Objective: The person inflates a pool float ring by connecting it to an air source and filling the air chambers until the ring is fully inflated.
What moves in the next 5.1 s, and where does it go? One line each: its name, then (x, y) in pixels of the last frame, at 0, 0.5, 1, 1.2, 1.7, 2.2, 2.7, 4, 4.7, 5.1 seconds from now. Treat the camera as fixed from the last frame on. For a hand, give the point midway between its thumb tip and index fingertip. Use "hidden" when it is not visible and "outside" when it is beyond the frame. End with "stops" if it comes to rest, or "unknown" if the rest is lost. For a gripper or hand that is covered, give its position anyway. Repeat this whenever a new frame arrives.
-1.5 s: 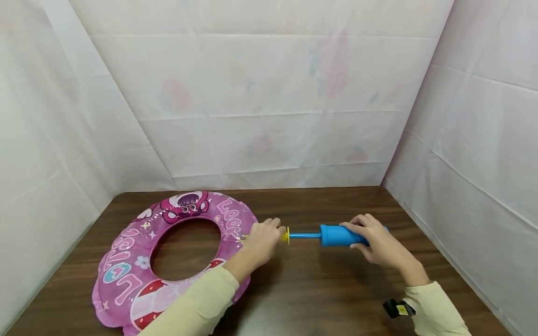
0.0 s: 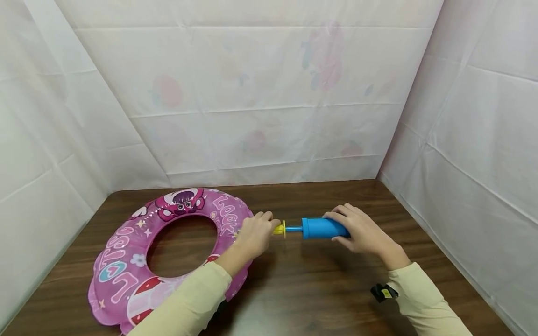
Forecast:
blue and yellow hand air pump: (309, 228) (326, 229) (344, 230) (344, 232) (313, 230) (295, 227) (296, 231) (296, 234) (296, 232) (304, 213)
left hand: (268, 230) (269, 229) (268, 230) (267, 230) (269, 233) (269, 229) (234, 236) (231, 240) (234, 232) (234, 235)
right hand: (321, 229) (342, 230) (362, 232) (361, 233) (323, 231) (304, 228) (303, 233) (272, 234) (257, 235) (258, 230)

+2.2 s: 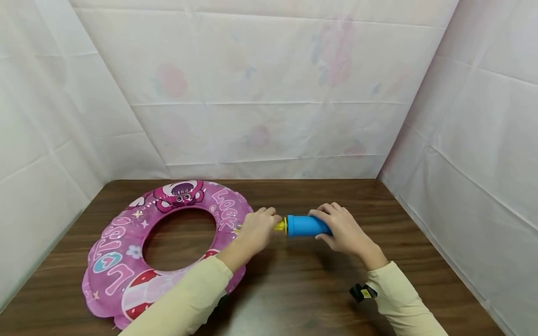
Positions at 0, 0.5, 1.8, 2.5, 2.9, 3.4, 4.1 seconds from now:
blue and yellow hand air pump: (297, 226) (298, 230) (298, 233) (297, 231) (306, 212) (307, 209) (346, 211)
left hand: (270, 227) (233, 232) (230, 236) (233, 228) (233, 231) (231, 230) (233, 234)
right hand: (305, 227) (304, 232) (272, 232) (257, 232) (258, 227) (259, 225) (297, 215)

